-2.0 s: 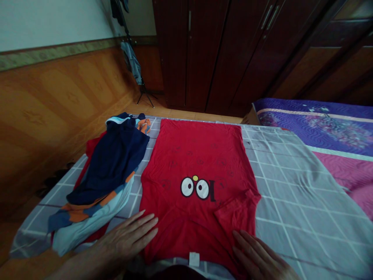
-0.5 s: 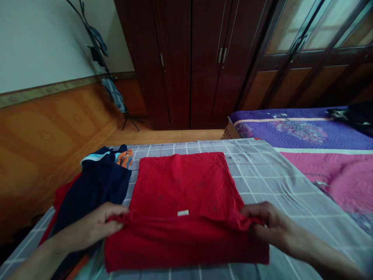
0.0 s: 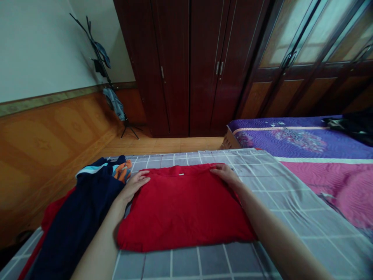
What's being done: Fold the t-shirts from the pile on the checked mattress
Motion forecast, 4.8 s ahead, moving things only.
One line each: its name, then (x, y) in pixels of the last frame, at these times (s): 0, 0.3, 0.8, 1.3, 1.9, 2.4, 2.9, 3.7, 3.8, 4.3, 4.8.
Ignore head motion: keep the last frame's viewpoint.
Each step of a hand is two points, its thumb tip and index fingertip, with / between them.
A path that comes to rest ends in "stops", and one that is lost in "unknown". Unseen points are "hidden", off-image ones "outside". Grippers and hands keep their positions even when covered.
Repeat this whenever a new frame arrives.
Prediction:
left hand: (152, 178)/(152, 173) (146, 174)/(146, 167) (145, 182)/(142, 175) (132, 233)/(132, 229) (127, 236)/(127, 227) (152, 211)/(155, 203) (177, 195)/(174, 180) (178, 195)/(174, 179) (178, 196)/(174, 180) (178, 195)/(174, 179) (173, 189)/(169, 178)
right hand: (210, 171)/(210, 173) (211, 167)/(209, 167) (217, 172)/(217, 164) (246, 223)/(248, 228) (247, 220)/(247, 224) (223, 214)/(218, 203) (200, 192)/(205, 176) (198, 183)/(199, 172) (204, 176)/(205, 169) (199, 165)/(202, 165) (192, 185)/(195, 174)

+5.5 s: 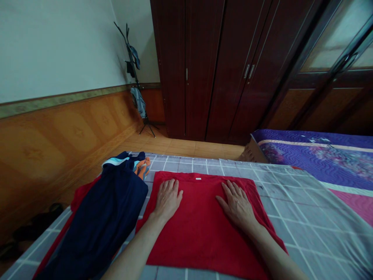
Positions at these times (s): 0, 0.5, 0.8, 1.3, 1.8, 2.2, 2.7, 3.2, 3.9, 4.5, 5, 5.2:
left hand: (180, 190)/(178, 181) (179, 189)/(171, 177) (195, 204)/(198, 188) (193, 203)/(196, 189) (188, 199)/(187, 184) (193, 206)/(197, 191) (182, 201)/(182, 186) (186, 253)/(191, 224) (184, 256)/(189, 223) (185, 238)/(191, 213) (160, 206)/(159, 188) (159, 213)/(158, 192)
right hand: (218, 197)/(223, 184) (218, 197)/(223, 184) (211, 204)/(212, 189) (208, 209)/(208, 191) (211, 206)/(216, 187) (202, 207)/(202, 191) (211, 202)/(217, 187) (205, 242)/(205, 217) (195, 258)/(198, 223) (209, 246)/(211, 218) (257, 221)/(261, 206) (269, 233)/(275, 225)

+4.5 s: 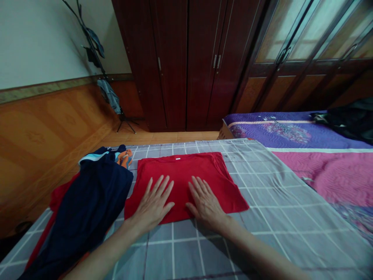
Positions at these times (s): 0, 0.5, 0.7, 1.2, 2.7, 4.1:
red t-shirt with cartoon eyes: (183, 187) (183, 187) (183, 187) (180, 187) (156, 187) (165, 194)
left hand: (170, 201)/(173, 182) (147, 186)/(144, 172) (146, 190)/(143, 174) (132, 181)/(130, 175) (136, 194)/(135, 182) (134, 240)/(141, 240)
right hand: (189, 202)/(189, 183) (222, 178)/(226, 168) (230, 183)/(235, 178) (226, 186)/(226, 187) (184, 210)/(176, 213) (203, 216)/(198, 220)

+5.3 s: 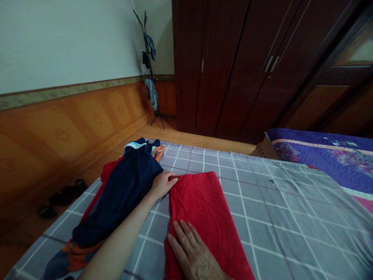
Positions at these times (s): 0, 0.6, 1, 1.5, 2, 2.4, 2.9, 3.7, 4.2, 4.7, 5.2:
left hand: (176, 179)/(177, 179) (174, 177)/(176, 178) (173, 182)/(177, 181) (172, 177)/(171, 178) (189, 188)/(193, 180) (196, 203)/(197, 184) (201, 237)/(207, 210) outside/(260, 276) outside/(261, 276) outside outside
right hand: (170, 279)/(168, 236) (176, 252)/(169, 236) (175, 250)/(169, 235) (175, 252)/(169, 236) (173, 260)/(166, 240) outside/(168, 240) (228, 263)/(220, 225) (208, 202)/(202, 184) (202, 225)/(193, 199) (196, 213)/(194, 187) (192, 208)/(189, 185)

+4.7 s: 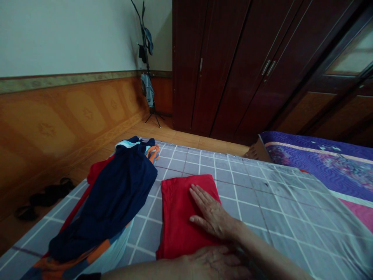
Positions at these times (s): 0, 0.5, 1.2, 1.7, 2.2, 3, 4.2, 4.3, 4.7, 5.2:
right hand: (192, 220)/(190, 191) (187, 215)/(184, 189) (167, 235)/(160, 213) (154, 198)/(156, 177) (160, 207)/(167, 183) (194, 182)/(200, 169) (199, 266)/(201, 229) (200, 267)/(204, 228) stops

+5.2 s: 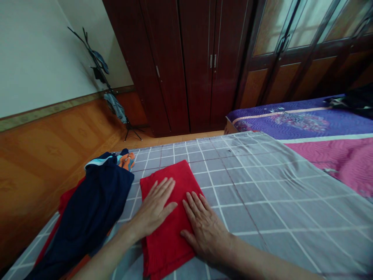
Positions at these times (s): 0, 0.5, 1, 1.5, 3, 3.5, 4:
left hand: (173, 203)/(173, 184) (187, 170)/(190, 163) (190, 174)/(190, 174) (184, 163)/(182, 164) (211, 191)/(209, 170) (182, 214)/(181, 190) (144, 233)/(133, 209)
right hand: (180, 235)/(182, 203) (181, 235)/(182, 205) (183, 235)/(184, 205) (184, 235)/(184, 205) outside/(174, 229) (176, 275)/(171, 242) (191, 223)/(185, 202)

